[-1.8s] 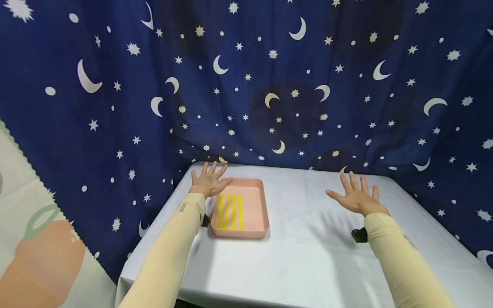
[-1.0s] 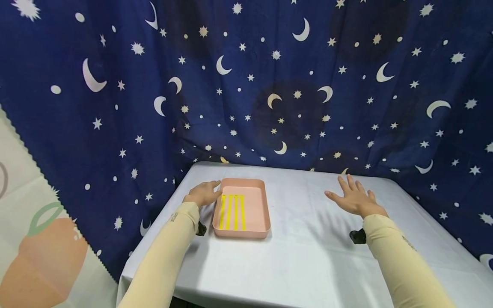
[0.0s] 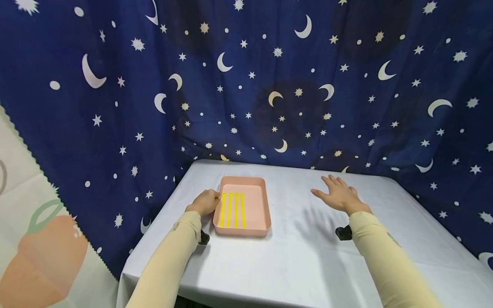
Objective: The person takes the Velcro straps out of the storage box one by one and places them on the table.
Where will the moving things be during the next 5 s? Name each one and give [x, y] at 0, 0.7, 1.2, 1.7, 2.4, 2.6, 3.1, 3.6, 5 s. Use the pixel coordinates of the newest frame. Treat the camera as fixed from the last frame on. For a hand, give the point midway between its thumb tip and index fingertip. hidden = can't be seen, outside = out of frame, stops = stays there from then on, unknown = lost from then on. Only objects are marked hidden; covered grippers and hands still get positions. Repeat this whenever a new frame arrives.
right hand: [326, 183] [311, 187] [304, 187] [299, 189] [285, 190] [282, 191] [276, 194] [270, 197] [263, 204]

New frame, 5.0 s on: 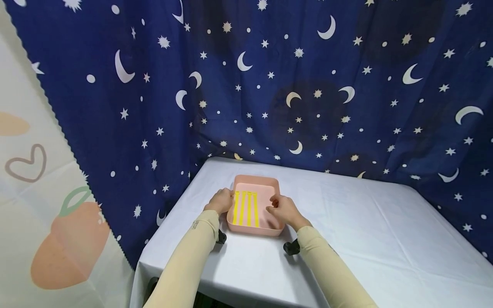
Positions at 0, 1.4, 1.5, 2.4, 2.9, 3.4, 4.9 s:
right hand: [277, 205] [270, 210] [269, 210] [266, 216] stops

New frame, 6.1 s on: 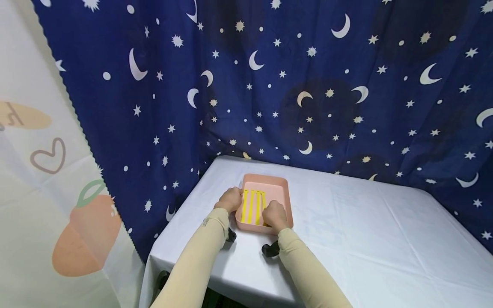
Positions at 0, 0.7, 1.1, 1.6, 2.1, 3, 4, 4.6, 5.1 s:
yellow Velcro strap: [264, 209] [266, 208] [268, 209] [271, 208] [275, 207] [283, 207] [291, 206] [293, 208] [298, 211]
right hand: [275, 212] [278, 211] [279, 208] [284, 207] [288, 205] [296, 204] [305, 206] [307, 210] [310, 212]

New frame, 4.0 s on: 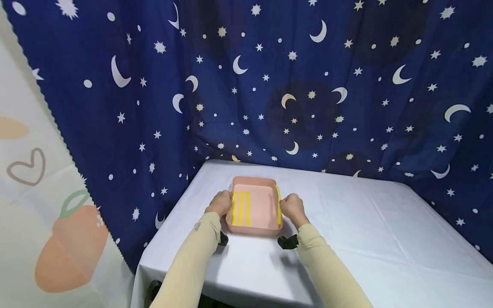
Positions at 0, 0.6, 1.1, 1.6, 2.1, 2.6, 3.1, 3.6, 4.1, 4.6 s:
yellow Velcro strap: [280, 205] [282, 207] [286, 209] [287, 214] stops
right hand: [292, 204] [295, 208] [298, 210] [301, 216] [299, 219] [298, 220] [297, 220] [294, 218] [294, 216] [291, 210]

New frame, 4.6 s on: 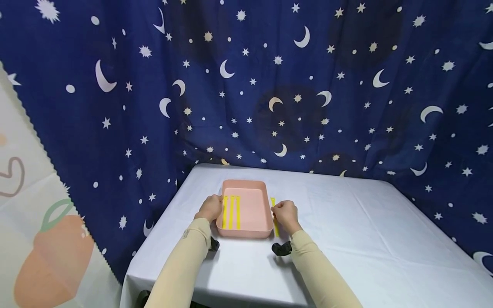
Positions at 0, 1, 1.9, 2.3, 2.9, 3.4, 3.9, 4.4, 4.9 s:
right hand: [281, 211] [269, 206] [263, 210] [260, 211] [255, 215] [251, 219] [250, 222] [249, 223] [246, 223]

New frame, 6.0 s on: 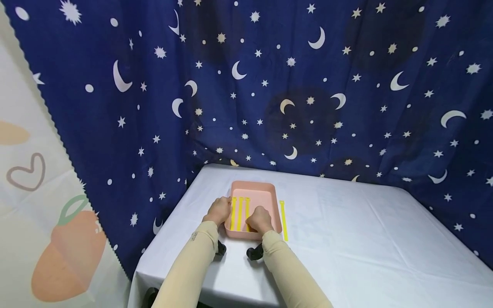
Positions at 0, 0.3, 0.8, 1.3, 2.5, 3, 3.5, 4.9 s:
right hand: [258, 222] [258, 221] [256, 222] [257, 221] [255, 219] [256, 217] [257, 216] [261, 212]

